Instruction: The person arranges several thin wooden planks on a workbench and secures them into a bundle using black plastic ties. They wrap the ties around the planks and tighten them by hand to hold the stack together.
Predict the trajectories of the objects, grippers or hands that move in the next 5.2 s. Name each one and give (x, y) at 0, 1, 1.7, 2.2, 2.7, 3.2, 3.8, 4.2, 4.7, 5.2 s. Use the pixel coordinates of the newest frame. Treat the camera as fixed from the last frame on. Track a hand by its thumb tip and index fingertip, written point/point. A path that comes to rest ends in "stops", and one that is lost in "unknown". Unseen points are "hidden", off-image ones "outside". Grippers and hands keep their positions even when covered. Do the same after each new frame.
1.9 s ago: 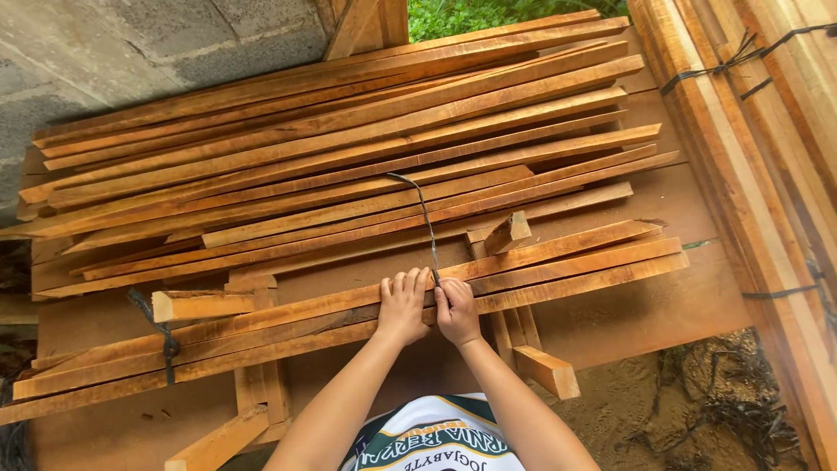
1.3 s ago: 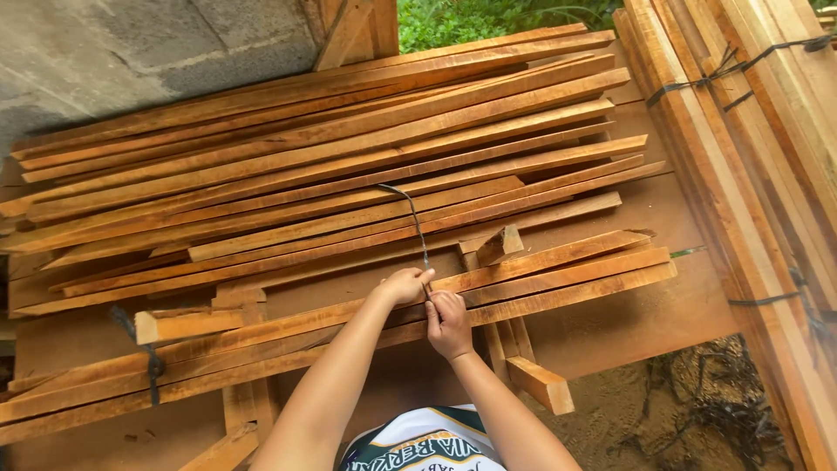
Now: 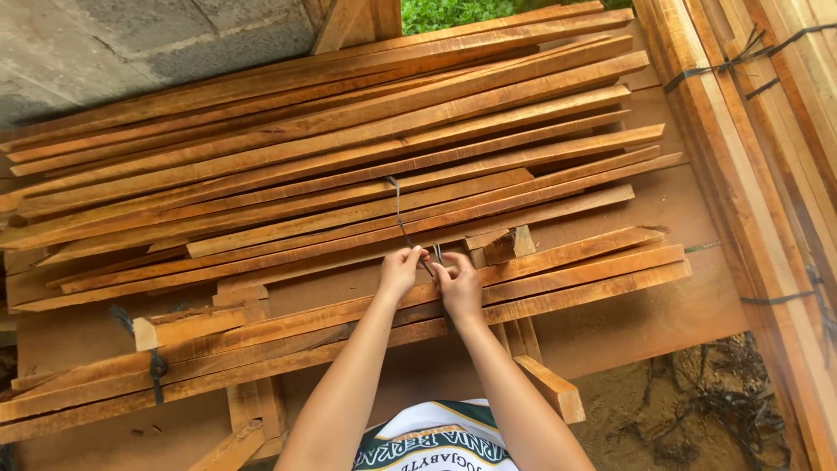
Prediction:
black plastic tie: (429, 259) (437, 273) (438, 274) (437, 276) (440, 289) stops
left hand: (421, 248)/(428, 254) (427, 279)/(434, 273) (428, 276)/(431, 273) (429, 275)/(431, 274) (423, 278)/(425, 277) (423, 257)/(424, 260) (442, 292)/(444, 280) (435, 284)/(430, 277) (434, 263)/(434, 268) (434, 263)/(434, 268)
right hand: (433, 266)/(441, 258) (429, 270)/(431, 272) (442, 278)/(438, 277) (437, 285)/(437, 272) (449, 305)/(444, 301) (440, 304)/(453, 302) (441, 299)/(444, 302) stops

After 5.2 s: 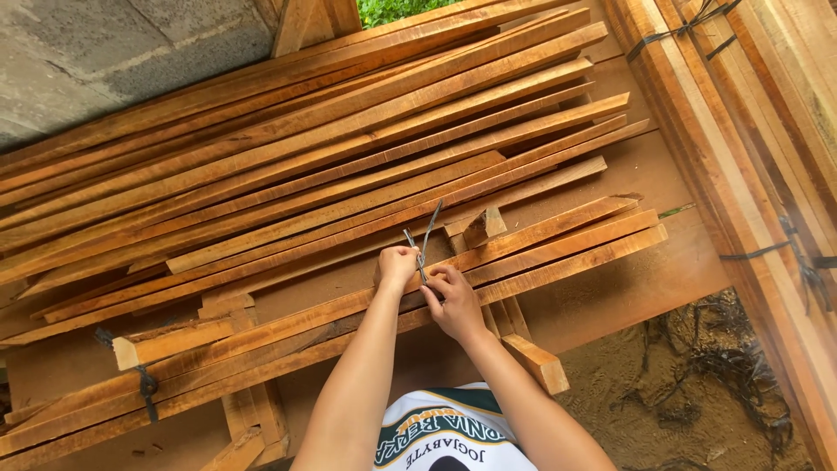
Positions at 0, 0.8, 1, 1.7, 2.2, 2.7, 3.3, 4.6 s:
bundle of thin wooden planks: (315, 335) (315, 335) (315, 335) (315, 335) (315, 335) (315, 335) (317, 353) (343, 395)
black plastic tie: (422, 271) (419, 268) (418, 273) (421, 259) (424, 266) (452, 333) stops
left hand: (416, 251)/(416, 256) (410, 245)/(413, 249) (409, 245)/(413, 248) (418, 250)/(417, 251) (424, 272)/(424, 269) (402, 268)/(398, 262) (334, 309)/(320, 309) (344, 390)/(331, 356)
right hand: (422, 290)/(427, 288) (412, 287)/(421, 285) (415, 298)/(420, 300) (417, 253)/(423, 253) (413, 236)/(413, 246) (385, 213)/(396, 217) (361, 322)/(385, 291) (397, 385)/(399, 335)

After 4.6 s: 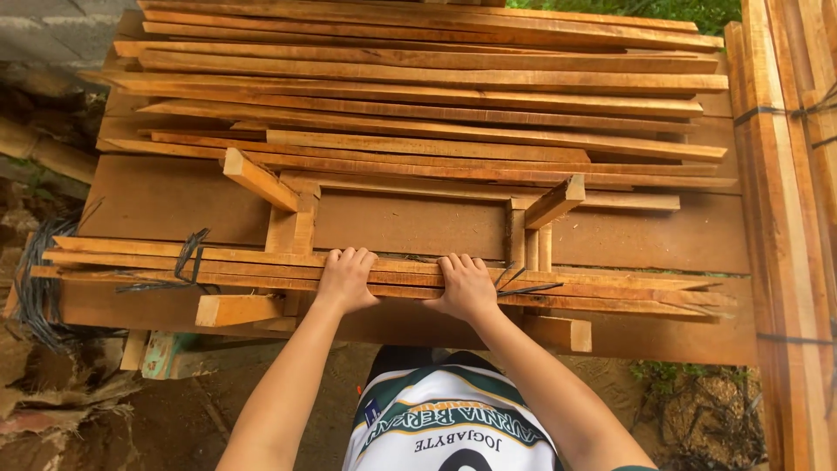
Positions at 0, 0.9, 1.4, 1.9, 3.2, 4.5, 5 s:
bundle of thin wooden planks: (390, 277) (286, 269) (235, 266) (273, 255) (359, 260) (368, 265) (391, 261)
left hand: (372, 295)/(373, 260) (132, 273)/(198, 289) (164, 266)/(200, 273) (210, 309)/(227, 307) (332, 260)/(345, 273) (352, 290)/(372, 310) (524, 242)/(506, 229)
right hand: (424, 305)/(442, 264) (211, 229)/(228, 237) (161, 252)/(205, 268) (245, 239)/(259, 240) (381, 293)/(386, 240) (380, 297)/(389, 246) (520, 271)/(514, 301)

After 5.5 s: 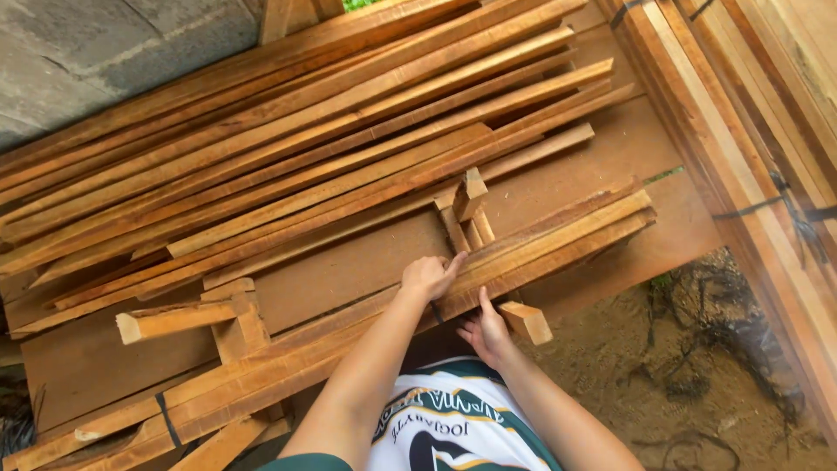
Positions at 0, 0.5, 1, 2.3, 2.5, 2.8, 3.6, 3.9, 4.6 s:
bundle of thin wooden planks: (343, 343) (344, 344) (335, 346) (326, 351) (329, 349) (326, 339) (322, 371) (327, 369) (319, 372)
left hand: (463, 255)/(448, 276) (465, 280)/(450, 276) (405, 350)/(373, 300) (336, 369)/(340, 364) (339, 375)/(348, 361) (346, 367)/(351, 351) (371, 397)/(373, 390) (315, 396)/(305, 351) (383, 307)/(377, 306)
right hand: (480, 272)/(474, 298) (477, 281)/(483, 306) (434, 335)/(433, 336) (357, 340)/(379, 315) (361, 348)/(379, 312) (357, 351)/(359, 298) (385, 375)/(375, 330) (385, 375)/(375, 330) (433, 359)/(433, 368)

